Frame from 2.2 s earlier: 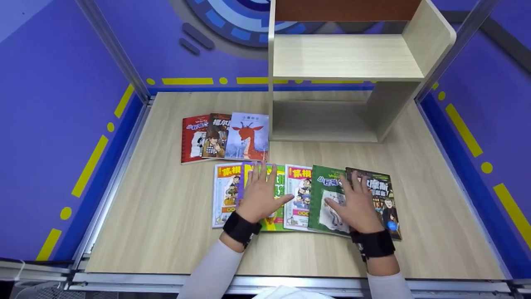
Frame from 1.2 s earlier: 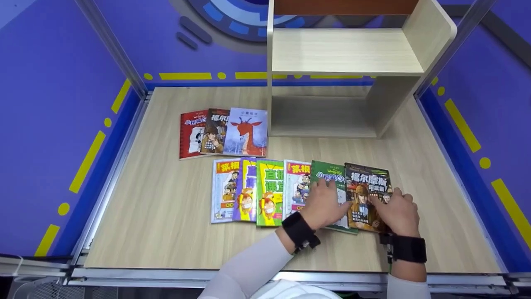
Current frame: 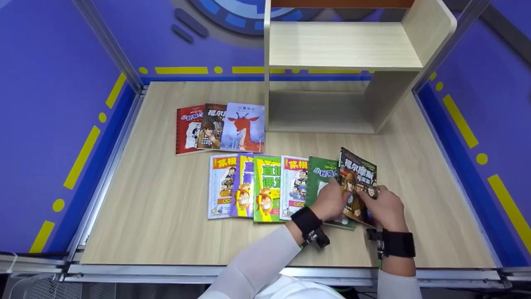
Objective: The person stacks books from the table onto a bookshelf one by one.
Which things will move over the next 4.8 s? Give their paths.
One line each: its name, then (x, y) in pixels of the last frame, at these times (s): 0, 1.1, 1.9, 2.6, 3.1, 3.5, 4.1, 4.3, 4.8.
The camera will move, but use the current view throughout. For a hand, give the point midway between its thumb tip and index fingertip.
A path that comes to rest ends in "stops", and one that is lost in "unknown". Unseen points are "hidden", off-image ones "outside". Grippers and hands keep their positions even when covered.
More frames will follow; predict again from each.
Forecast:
dark Sherlock Holmes book: (358, 188) (292, 156) (305, 165) (318, 173) (307, 188) (311, 190) (308, 176) (311, 170) (314, 158)
left hand: (344, 189) (282, 170) (303, 182) (286, 168) (285, 166) (282, 168) (279, 166) (281, 162) (284, 157)
right hand: (368, 195) (329, 176) (333, 169) (345, 173) (331, 177) (331, 178) (342, 174) (346, 168) (347, 163)

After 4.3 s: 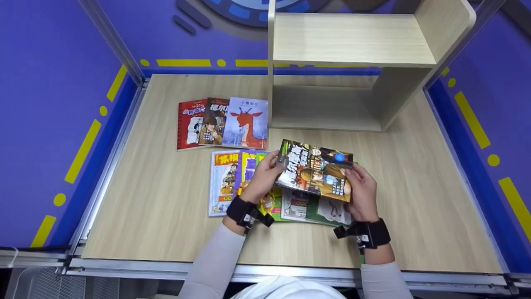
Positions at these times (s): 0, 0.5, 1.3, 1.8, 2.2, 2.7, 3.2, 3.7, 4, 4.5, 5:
dark Sherlock Holmes book: (314, 169) (318, 157) (322, 148) (324, 133) (327, 128) (326, 121) (327, 124) (327, 123) (327, 120) (327, 117) (326, 113)
left hand: (284, 160) (287, 155) (295, 154) (297, 141) (302, 134) (303, 130) (304, 134) (303, 130) (302, 129) stops
right hand: (350, 168) (352, 162) (351, 160) (352, 146) (352, 141) (351, 133) (352, 134) (354, 134) (354, 133) stops

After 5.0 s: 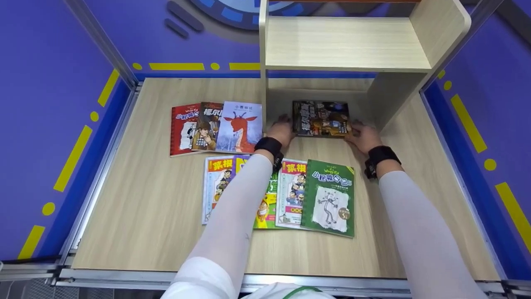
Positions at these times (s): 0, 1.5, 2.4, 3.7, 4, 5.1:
left hand: (297, 130) (293, 132) (303, 145) (310, 172) (312, 178) (324, 190)
right hand: (350, 133) (350, 133) (357, 157) (361, 191) (361, 192) (365, 193)

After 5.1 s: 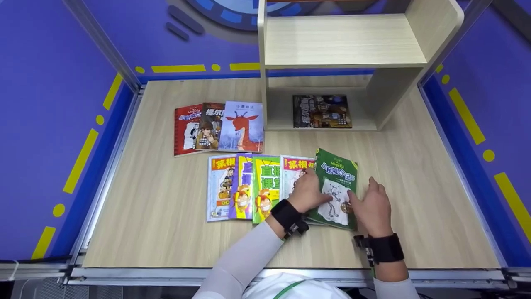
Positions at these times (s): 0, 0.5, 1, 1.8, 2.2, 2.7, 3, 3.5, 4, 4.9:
green Wimpy Kid book: (334, 189) (327, 182) (316, 175) (308, 163) (323, 171) (328, 172) (333, 176) (325, 183) (325, 185) (319, 165)
left hand: (325, 185) (321, 176) (301, 168) (298, 163) (312, 171) (310, 173) (295, 158) (297, 166) (297, 169) (299, 172)
right hand: (365, 187) (383, 185) (373, 184) (342, 181) (351, 177) (357, 178) (363, 178) (353, 177) stops

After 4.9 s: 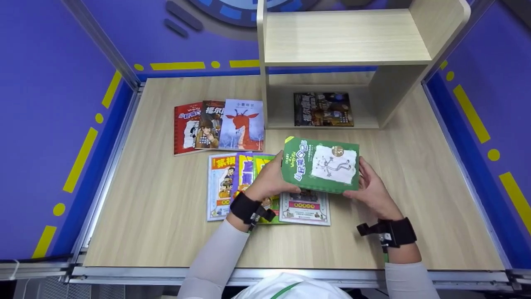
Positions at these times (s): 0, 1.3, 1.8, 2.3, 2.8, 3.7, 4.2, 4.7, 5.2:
green Wimpy Kid book: (320, 164) (324, 131) (326, 124) (324, 123) (324, 121) (324, 119) stops
left hand: (300, 172) (297, 139) (302, 133) (301, 136) (298, 129) stops
right hand: (355, 176) (358, 144) (358, 136) (352, 132) (351, 129) (352, 131) stops

